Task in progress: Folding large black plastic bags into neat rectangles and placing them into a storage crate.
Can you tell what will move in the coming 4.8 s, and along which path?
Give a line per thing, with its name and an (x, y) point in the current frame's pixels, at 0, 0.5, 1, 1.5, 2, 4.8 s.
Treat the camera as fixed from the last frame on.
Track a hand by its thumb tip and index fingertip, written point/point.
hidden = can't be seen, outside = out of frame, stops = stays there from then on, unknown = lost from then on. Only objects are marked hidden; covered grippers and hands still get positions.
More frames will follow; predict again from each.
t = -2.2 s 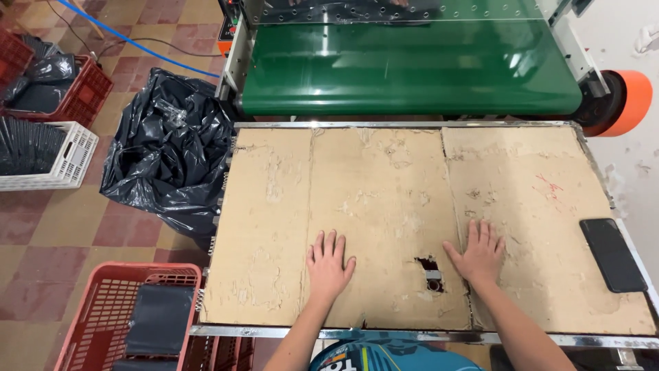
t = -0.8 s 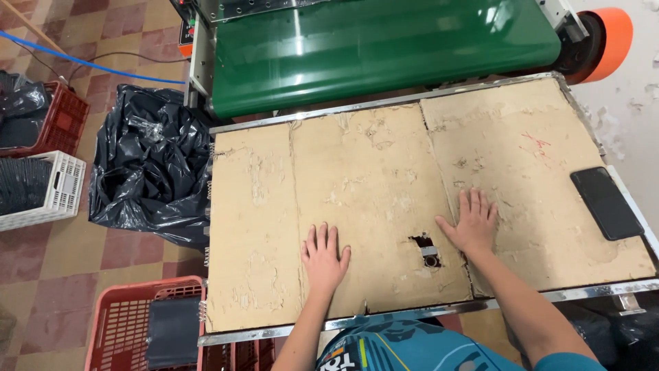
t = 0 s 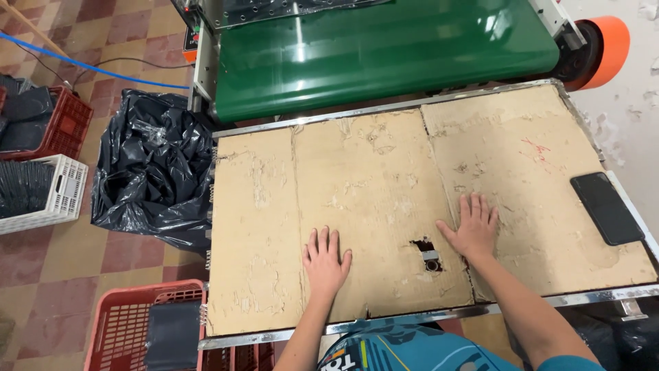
left hand: (349, 252)/(336, 233) (349, 252)/(336, 232) (351, 256)/(337, 235) (358, 285)/(350, 262) (351, 293)/(343, 271) (358, 328)/(347, 309)
right hand: (437, 221)/(463, 198) (437, 221)/(463, 197) (358, 283)/(361, 248) (362, 297)/(356, 258) (442, 267)/(473, 240) (407, 265)/(403, 246)

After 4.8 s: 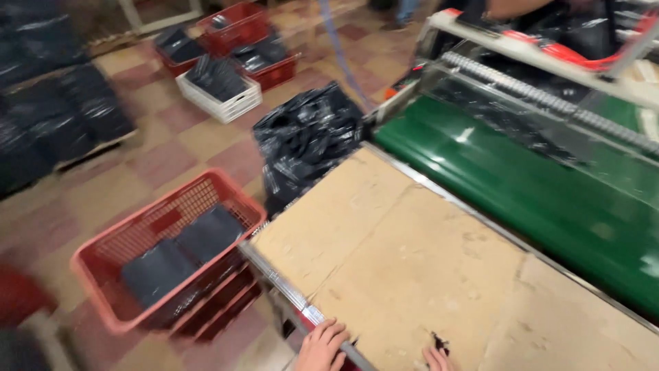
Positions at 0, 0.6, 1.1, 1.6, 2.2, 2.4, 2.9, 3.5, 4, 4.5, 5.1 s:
stack of folded black bags: (210, 234) (210, 234) (210, 234) (210, 234) (219, 241) (221, 243) (219, 246) (203, 221) (169, 287) (154, 276) (161, 292)
stack of folded black bags: (159, 272) (159, 272) (159, 272) (159, 272) (159, 272) (159, 272) (159, 272) (159, 272) hidden hidden (167, 296)
left hand: (344, 356)/(348, 333) outside (192, 327)/(192, 327) (178, 252)/(182, 252) (206, 248)/(201, 257) (209, 249)/(200, 261) (199, 259)/(198, 264) (189, 231)/(187, 239) (142, 300)/(136, 300) (183, 275)/(189, 271) (215, 302)/(219, 300)
right hand: (416, 361)/(425, 345) (370, 356)/(365, 340) (310, 287)/(307, 278) (245, 235)/(250, 223) (235, 225)/(244, 226) (229, 219)/(239, 222) (242, 233)/(247, 232) (244, 233)/(251, 232) (246, 235)/(249, 234) (244, 232)/(248, 232) (236, 226)/(241, 228)

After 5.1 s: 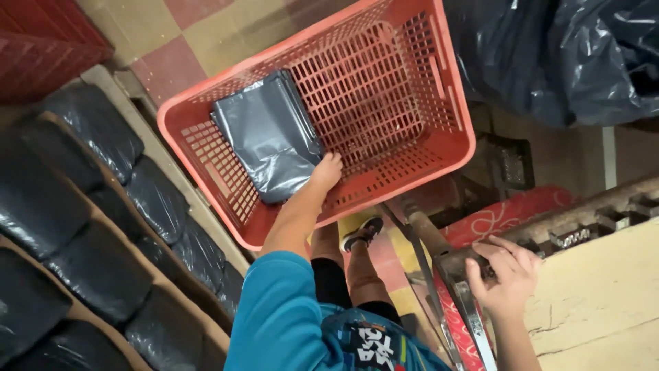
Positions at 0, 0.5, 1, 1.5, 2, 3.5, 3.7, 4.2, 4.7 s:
stack of folded black bags: (268, 136) (279, 166) outside outside outside outside outside outside outside
stack of folded black bags: (274, 141) (266, 172) outside outside outside (609, 358) (608, 357) (611, 355) outside
left hand: (333, 178)/(335, 171) (302, 168)/(303, 178) outside outside outside (633, 353)/(622, 339) outside/(585, 340) outside/(615, 359) outside
right hand: (472, 254)/(473, 250) (477, 265)/(480, 260) (533, 308)/(466, 262) outside outside outside outside outside outside

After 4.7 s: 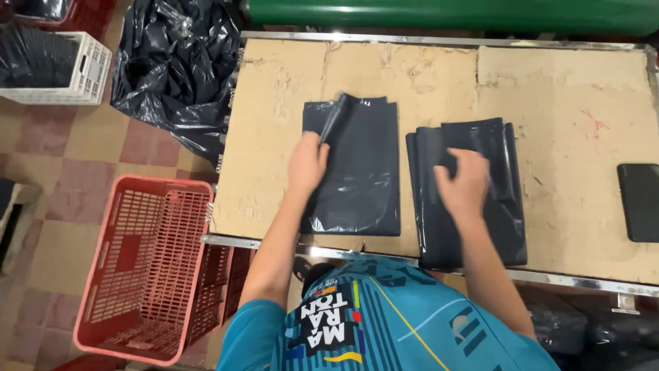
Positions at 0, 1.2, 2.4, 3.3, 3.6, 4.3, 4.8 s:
stack of folded black bags: (468, 194) (468, 194) (462, 203) (351, 157) (353, 163) stops
left hand: (325, 145)/(319, 145) (344, 198)/(330, 172) (415, 189)/(407, 181) (298, 190)/(299, 197) (309, 198)/(308, 206) (349, 214)/(338, 186) (337, 189)/(314, 166)
right hand: (441, 168)/(450, 151) (356, 222)/(358, 184) (482, 166)/(497, 169) (380, 114)/(392, 114) (389, 120)/(398, 123) (346, 210)/(348, 178) (345, 180)/(356, 143)

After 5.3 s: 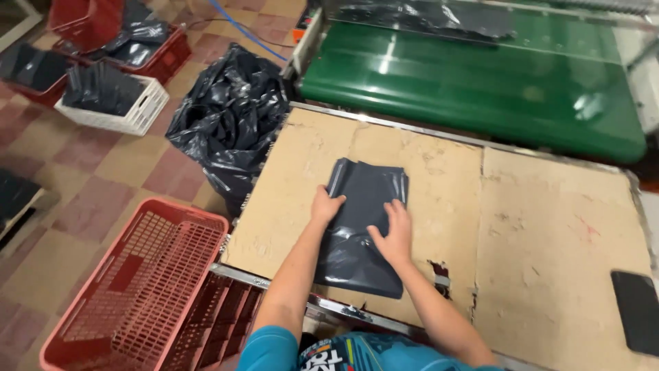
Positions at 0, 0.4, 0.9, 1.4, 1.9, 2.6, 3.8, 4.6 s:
stack of folded black bags: (362, 227) (349, 239) (144, 252) (107, 286) (176, 308) (149, 315) stops
stack of folded black bags: (360, 230) (349, 242) (143, 249) (109, 286) (178, 310) (148, 318) stops
large unfolded black plastic bag: (422, 18) (422, 18) (422, 18) (422, 18) (422, 18) (422, 18) (369, 209) (349, 244)
left hand: (345, 197)/(328, 188) (327, 235)/(310, 210) (97, 294)/(67, 292) (95, 289)/(84, 284) (142, 310)/(135, 314) (177, 247)/(179, 244) (274, 255)/(275, 252) (262, 259)/(253, 261)
right hand: (369, 226)/(385, 202) (366, 203)/(371, 190) (179, 238)/(172, 212) (183, 237)/(178, 224) (265, 206)/(262, 202) (380, 178)/(375, 185) (403, 343)/(415, 353) (444, 266)/(477, 261)

